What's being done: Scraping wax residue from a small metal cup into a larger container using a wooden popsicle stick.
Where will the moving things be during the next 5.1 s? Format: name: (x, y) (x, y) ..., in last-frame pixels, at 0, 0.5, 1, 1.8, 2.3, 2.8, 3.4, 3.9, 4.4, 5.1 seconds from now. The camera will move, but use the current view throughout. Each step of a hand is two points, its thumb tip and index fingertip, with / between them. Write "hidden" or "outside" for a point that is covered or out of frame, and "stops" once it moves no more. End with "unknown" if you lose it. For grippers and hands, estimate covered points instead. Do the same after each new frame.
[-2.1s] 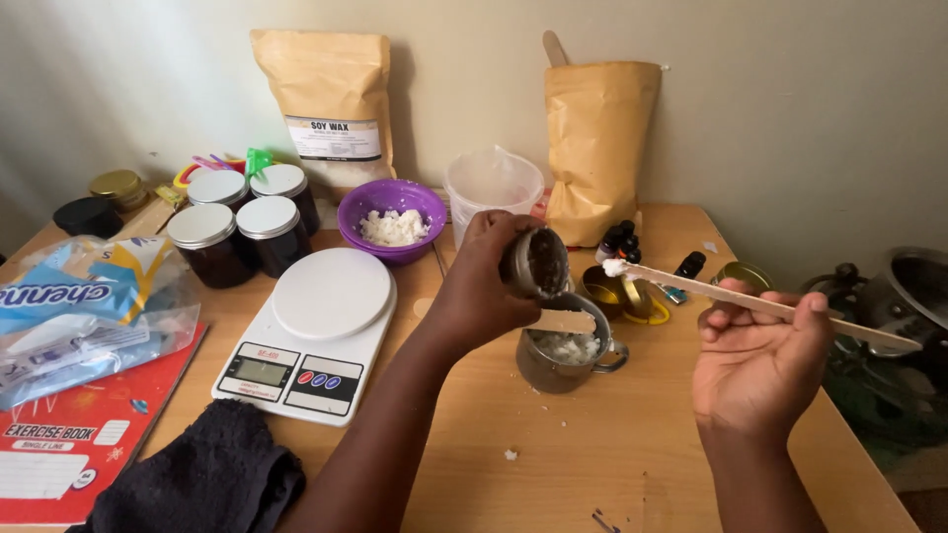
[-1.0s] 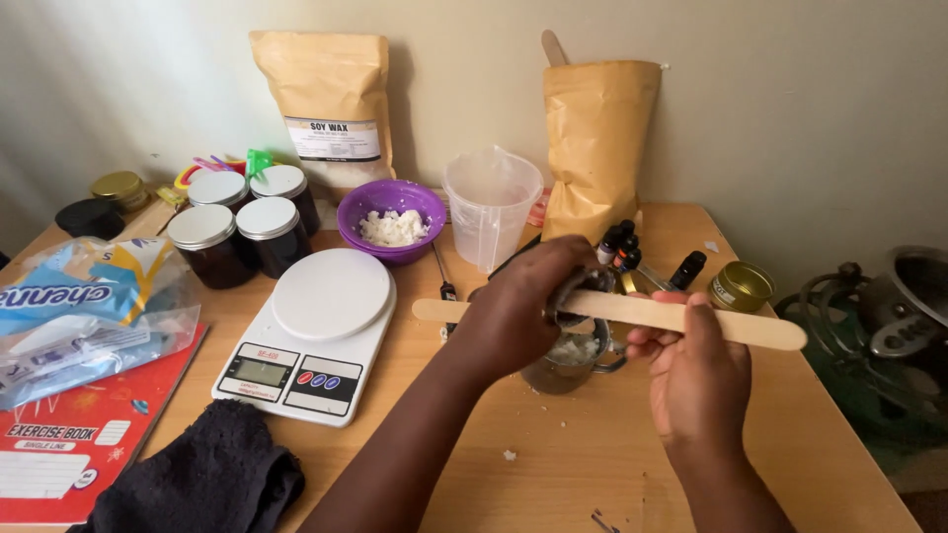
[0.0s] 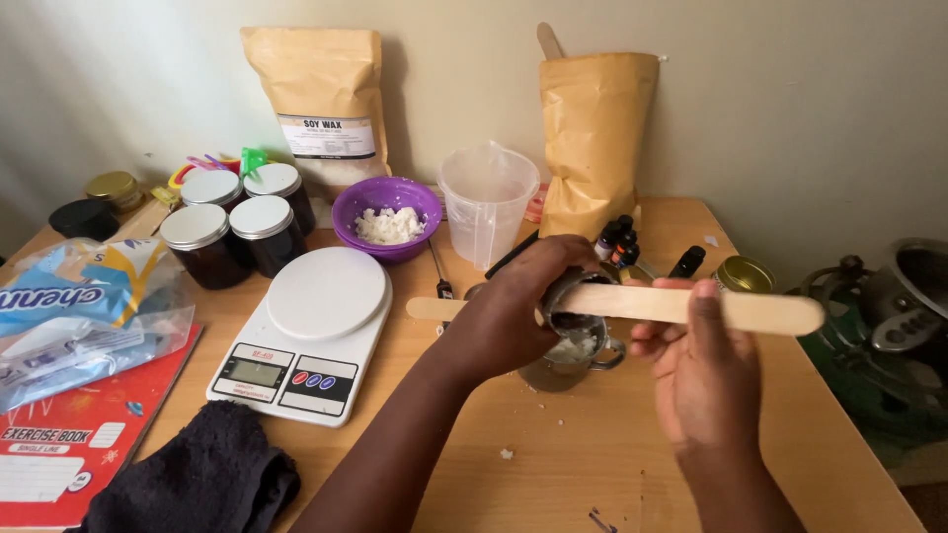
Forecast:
small metal cup: (575, 298) (562, 292) (544, 275) (560, 320) (562, 287) (550, 273) (563, 309) (561, 287) (533, 246) (522, 234)
wooden popsicle stick with waxy tip: (684, 306) (665, 352) (639, 366) (673, 333) (706, 320) (680, 343) (702, 315) (656, 316) (712, 292) (718, 298)
left hand: (559, 324)/(598, 271) (532, 305)/(582, 260) (519, 291)/(561, 243) (562, 344)/(582, 293) (566, 315)/(576, 254) (522, 300)/(564, 240) (563, 330)/(591, 282) (541, 309)/(578, 254) (548, 290)/(516, 229) (494, 208)/(533, 217)
right hand: (706, 286)/(662, 289) (647, 333)/(621, 308) (621, 349)/(604, 325) (651, 328)/(617, 331) (730, 305)/(676, 292) (701, 322)/(656, 314) (709, 297)/(658, 307) (688, 303)/(653, 301) (745, 286)/(725, 284) (761, 289)/(731, 284)

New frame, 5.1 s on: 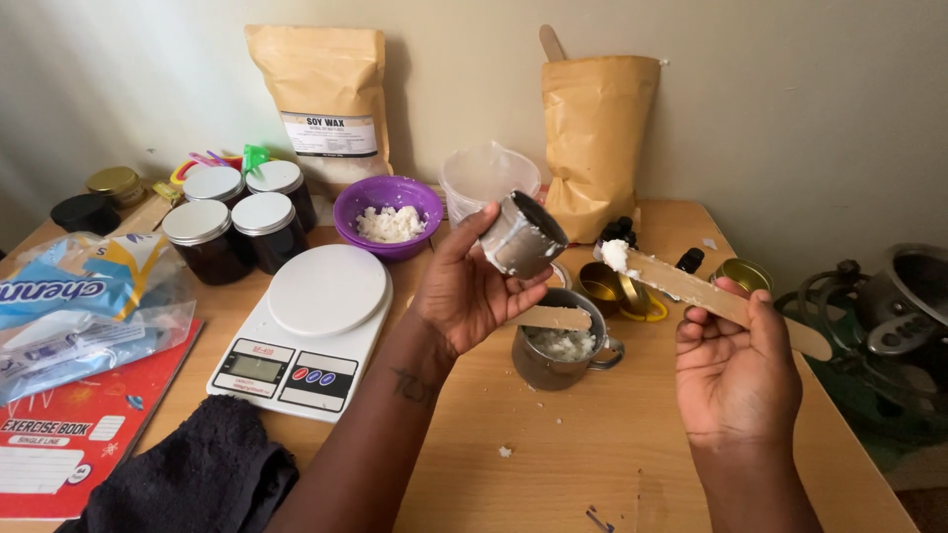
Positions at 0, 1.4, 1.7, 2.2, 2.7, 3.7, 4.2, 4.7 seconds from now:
small metal cup: (521, 235) (545, 277) (544, 281) (545, 266) (557, 274) (552, 292) (556, 296) (559, 296)
wooden popsicle stick with waxy tip: (715, 301) (667, 376) (699, 363) (711, 369) (701, 373) (688, 409) (681, 409) (701, 408)
left hand: (494, 209)/(533, 218) (532, 239)/(572, 277) (530, 239)/(562, 271) (523, 230)/(545, 239) (538, 236)/(558, 250) (543, 248)/(574, 285) (549, 253)/(578, 284) (551, 250)/(580, 287)
right hand: (758, 292)/(728, 287) (649, 350)/(651, 326) (684, 336)/(670, 322) (689, 333)/(688, 327) (685, 335)/(688, 327) (665, 370)/(638, 359) (666, 369)/(628, 345) (685, 370)/(669, 353)

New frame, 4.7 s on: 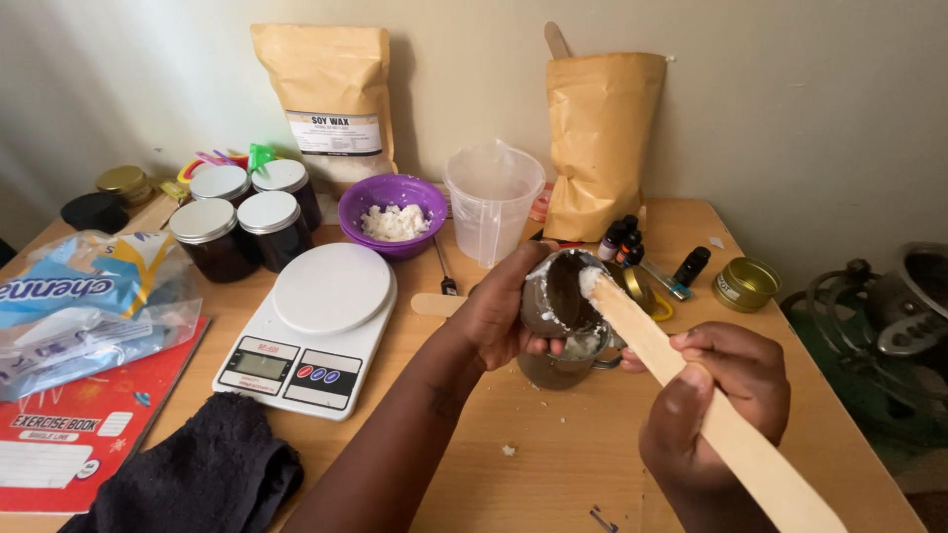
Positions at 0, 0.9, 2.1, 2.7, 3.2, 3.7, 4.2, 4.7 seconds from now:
small metal cup: (563, 293) (565, 293) (538, 290) (550, 295) (551, 293) (545, 294) (522, 269) (529, 286)
wooden popsicle stick with waxy tip: (707, 406) (686, 404) (771, 380) (674, 414) (681, 396) (689, 408) (685, 316) (665, 295)
left hand: (555, 247)/(584, 284) (557, 248)/(588, 287) (528, 238)/(540, 264) (548, 245)/(540, 283) (546, 246)/(539, 282) (541, 246)/(551, 276) (496, 225)/(533, 233) (480, 265)/(529, 226)
right hand: (690, 368)/(674, 351) (683, 369)/(633, 340) (825, 372)/(812, 362) (648, 375)/(645, 358) (660, 358)/(644, 343) (661, 375)/(654, 356) (719, 302)/(708, 310) (694, 309)/(689, 312)

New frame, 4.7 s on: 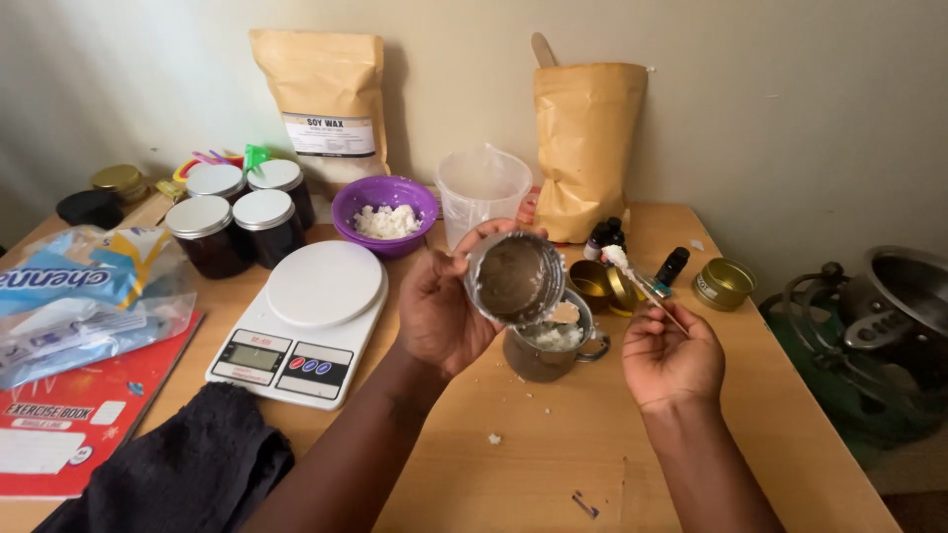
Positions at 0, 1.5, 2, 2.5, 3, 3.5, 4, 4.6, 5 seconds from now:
small metal cup: (514, 277) (472, 341) (480, 349) (467, 343) (487, 345) (489, 395) (491, 376) (507, 393) (504, 396)
wooden popsicle stick with waxy tip: (647, 292) (649, 395) (555, 448) (579, 435) (540, 434) (593, 408) (591, 439) (614, 405) (589, 406)
left hand: (468, 256)/(515, 220) (429, 303)/(466, 306) (435, 311)/(475, 311) (438, 304)/(473, 314) (452, 308)/(495, 305) (497, 348)/(522, 379) (466, 321)/(511, 336) (486, 329)/(527, 354) (490, 333)/(526, 357)
right hand: (675, 305)/(670, 308) (634, 359)/(605, 380) (511, 408)/(528, 427) (551, 396)/(548, 402) (514, 398)/(530, 421) (547, 386)/(550, 403) (569, 423)/(568, 424) (613, 436)/(587, 382) (568, 426)/(555, 391)

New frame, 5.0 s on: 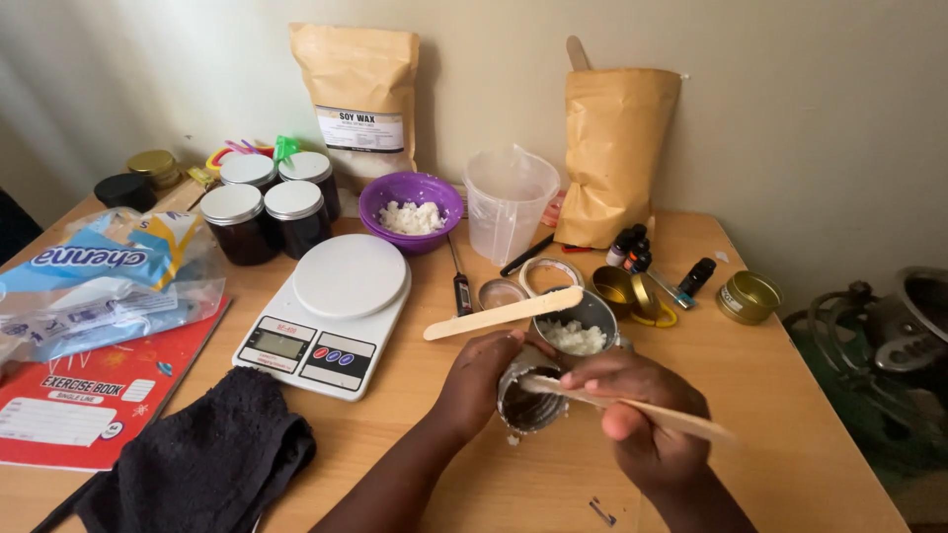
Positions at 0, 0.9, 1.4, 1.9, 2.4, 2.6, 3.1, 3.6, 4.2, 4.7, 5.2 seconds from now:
small metal cup: (532, 394) (511, 376) (485, 349) (500, 364) (506, 365) (501, 362) (512, 347) (490, 340) (507, 351) stops
wooden popsicle stick with waxy tip: (627, 407) (614, 377) (624, 414) (594, 415) (629, 396) (604, 399) (611, 385) (671, 371) (615, 398) (707, 391) (639, 385)
left hand: (520, 330)/(555, 356) (493, 316)/(536, 336) (453, 306)/(502, 303) (483, 313)/(529, 324) (491, 309)/(535, 328) (483, 311)/(529, 327) (463, 325)/(502, 310) (437, 313)/(479, 300) (459, 320)/(503, 311) (466, 316)/(499, 316) (458, 326)/(495, 310)
right hand: (606, 425)/(590, 391) (619, 351)/(581, 371) (638, 391)/(598, 384) (587, 390)/(557, 387) (616, 366)/(583, 382) (599, 368)/(566, 386) (607, 363)/(591, 364) (688, 343)/(657, 352) (624, 368)/(587, 374) (759, 364)/(701, 371) (623, 358)/(609, 374)

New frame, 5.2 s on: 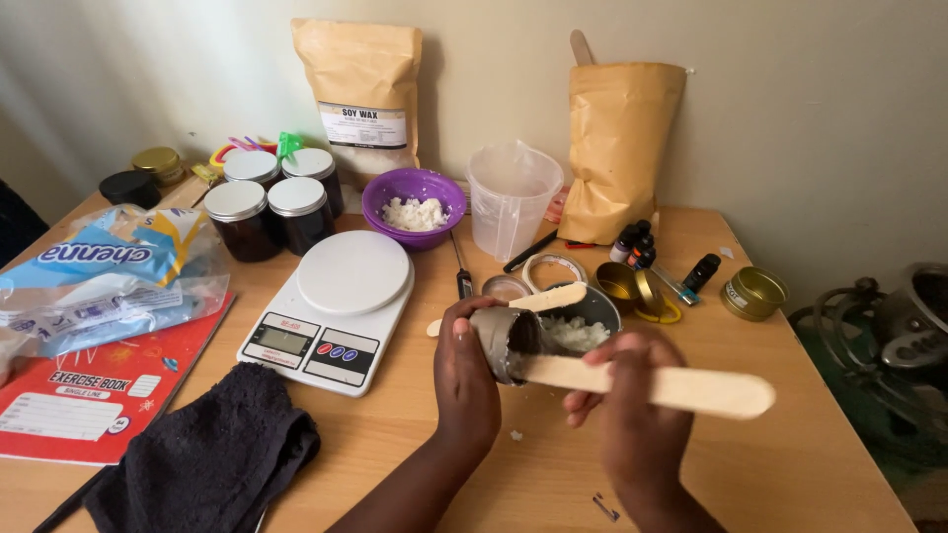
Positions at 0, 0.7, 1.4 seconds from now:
small metal cup: (507, 345) (511, 350) (452, 408)
wooden popsicle stick with waxy tip: (640, 382) (583, 422) (692, 348)
left hand: (458, 323)/(496, 307) (500, 321)/(519, 328) (486, 385)/(469, 374)
right hand: (624, 355)/(610, 370) (551, 378)/(557, 395) (729, 316)/(681, 331)

